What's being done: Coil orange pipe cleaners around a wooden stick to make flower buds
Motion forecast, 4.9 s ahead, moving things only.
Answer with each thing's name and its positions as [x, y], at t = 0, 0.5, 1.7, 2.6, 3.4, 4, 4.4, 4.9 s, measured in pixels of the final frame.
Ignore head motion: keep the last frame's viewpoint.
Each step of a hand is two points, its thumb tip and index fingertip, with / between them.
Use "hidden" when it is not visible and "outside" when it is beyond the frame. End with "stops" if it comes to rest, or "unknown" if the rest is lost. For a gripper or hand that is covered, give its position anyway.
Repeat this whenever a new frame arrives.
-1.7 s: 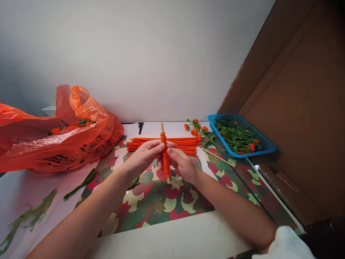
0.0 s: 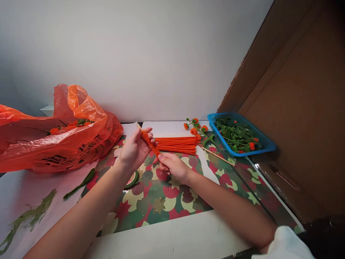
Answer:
orange pipe cleaner coil on a thin stick: [151, 144] [151, 147] [163, 157] [163, 160] hidden hidden hidden [163, 161]
short wooden stick: [149, 142] [150, 145] [162, 150] stops
left hand: [142, 127]/[150, 130] [144, 128]/[147, 131] [166, 152]/[162, 154] [164, 159]/[164, 160] [165, 162]/[164, 162] [163, 162]/[163, 163] stops
right hand: [156, 155]/[156, 164] [156, 157]/[156, 167] [161, 164]/[162, 163] [162, 165]/[163, 166] [161, 164]/[163, 165] [163, 161]/[161, 152] [162, 152]/[161, 153] [162, 152]/[161, 154]

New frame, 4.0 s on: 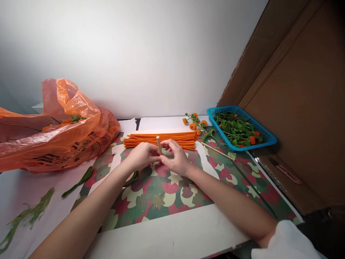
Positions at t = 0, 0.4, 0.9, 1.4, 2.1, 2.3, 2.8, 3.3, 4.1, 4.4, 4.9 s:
orange pipe cleaner coil on a thin stick: hidden hidden [161, 157] [162, 157] [168, 141] [166, 143] [164, 145] [164, 145] [163, 131] [160, 133] [163, 137]
short wooden stick: [160, 147] [160, 146] [160, 146] [162, 145] [184, 127] [179, 131] [175, 134] [174, 137] hidden hidden hidden
left hand: [161, 158]/[161, 159] [163, 159]/[158, 160] [163, 159]/[159, 160] [162, 165]/[162, 156] [165, 150]/[163, 152] [164, 145]/[160, 155] [163, 142]/[161, 155] [164, 142]/[157, 155] [151, 132]/[150, 131] [148, 132]/[147, 131] [152, 134]/[152, 135]
right hand: [161, 157]/[159, 148] [159, 149]/[159, 149] [159, 148]/[159, 151] [160, 147]/[161, 149] [181, 126]/[181, 128] [175, 130]/[176, 133] [170, 134]/[172, 138] [167, 137]/[169, 141] [180, 128]/[179, 129] [174, 135]/[175, 138] [171, 135]/[175, 147]

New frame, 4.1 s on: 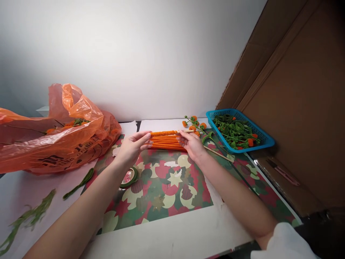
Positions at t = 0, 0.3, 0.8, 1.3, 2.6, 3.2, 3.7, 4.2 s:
orange pipe cleaner coil on a thin stick: [163, 134] [160, 136] [163, 139] [159, 144] [163, 165] [168, 169] [171, 161] [169, 174]
left hand: [152, 135]/[151, 133] [148, 134]/[148, 133] [152, 136]/[152, 137] [160, 146]/[159, 138] unknown
right hand: [179, 131]/[179, 131] [174, 137]/[174, 140] [171, 137]/[175, 149] [172, 145]/[175, 148] [175, 161]/[177, 164] [178, 167]/[179, 166] [180, 164]/[178, 163] [176, 174]/[172, 169]

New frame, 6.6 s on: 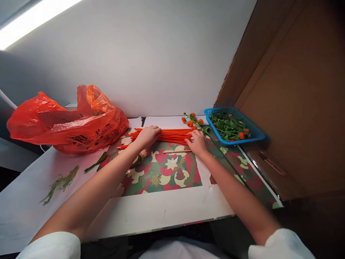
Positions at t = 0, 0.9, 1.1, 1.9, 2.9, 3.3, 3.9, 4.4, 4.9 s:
orange pipe cleaner: hidden [166, 128] [165, 125] [159, 124] [167, 127] [170, 123] [324, 91] [171, 139] [167, 141]
orange pipe cleaner: hidden hidden hidden hidden [170, 128] [173, 124] [329, 90] [173, 140] [170, 145]
left hand: [161, 132]/[161, 135] [158, 127]/[159, 131] [157, 126]/[158, 130] [156, 127]/[157, 131] [157, 129]/[157, 132] [156, 128]/[157, 133] [165, 135]/[163, 129] [165, 113]/[168, 110] [160, 119]/[162, 121]
right hand: [187, 138]/[187, 136] [185, 137]/[183, 137] [186, 135]/[183, 136] [185, 133]/[182, 134] [179, 129]/[180, 129] [186, 114]/[187, 118] [282, 65]/[259, 69] [162, 111]/[161, 109] [155, 121]/[160, 118]

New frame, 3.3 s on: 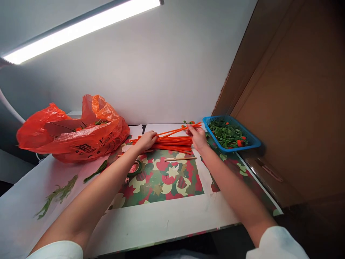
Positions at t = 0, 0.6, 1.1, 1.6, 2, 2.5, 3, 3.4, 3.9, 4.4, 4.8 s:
orange pipe cleaner: [171, 132] [306, 109] [176, 148] [171, 150] [169, 153] [151, 159] [142, 163] [143, 162] [146, 164] [151, 162] [149, 162]
orange pipe cleaner: [175, 132] [309, 108] [178, 148] [174, 154] [178, 156] [182, 152] [183, 147] [183, 146] [183, 147] stops
left hand: [158, 136]/[158, 140] [166, 143]/[164, 137] [170, 124]/[172, 120] [164, 129]/[165, 130] [157, 128]/[160, 129] [158, 128]/[157, 131] [162, 136]/[161, 134] [161, 133]/[161, 131] [160, 135]/[162, 133] [164, 135]/[161, 135] [164, 133]/[163, 135]
right hand: [187, 123]/[188, 127] [271, 87]/[252, 88] [168, 122]/[166, 119] [160, 131]/[164, 127] [165, 134]/[165, 129] [168, 131]/[164, 128] [169, 131]/[169, 130] [170, 128]/[170, 132] [171, 132]/[167, 127] stops

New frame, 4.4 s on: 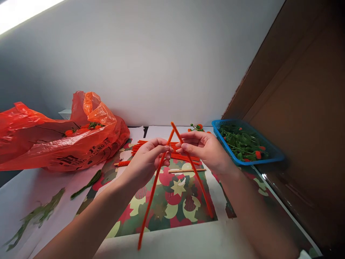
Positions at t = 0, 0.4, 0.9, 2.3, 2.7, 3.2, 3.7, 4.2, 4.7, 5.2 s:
orange pipe cleaner: [154, 186] [152, 187] [153, 183] [147, 189] [176, 144] [180, 148] [170, 157] [125, 174] [122, 170] [122, 170]
orange pipe cleaner: [195, 168] [197, 170] [200, 163] [181, 150] [183, 153] [200, 163] [186, 157] [199, 164] [184, 154] [177, 150]
left hand: [172, 148]/[169, 147] [173, 146]/[170, 148] [170, 146]/[169, 141] [175, 149]/[178, 147] [175, 146]/[176, 150] [176, 151]/[177, 155] [177, 156]/[174, 161] [176, 157]/[175, 161] [172, 153]/[172, 159] [170, 150]/[171, 153]
right hand: [181, 145]/[178, 137] [182, 144]/[179, 136] [183, 141]/[182, 135] [178, 149]/[173, 148] [173, 151]/[175, 149] [184, 143]/[178, 150] [176, 165]/[178, 161] [185, 157]/[181, 160] [180, 155]/[181, 159] [173, 150]/[177, 156]

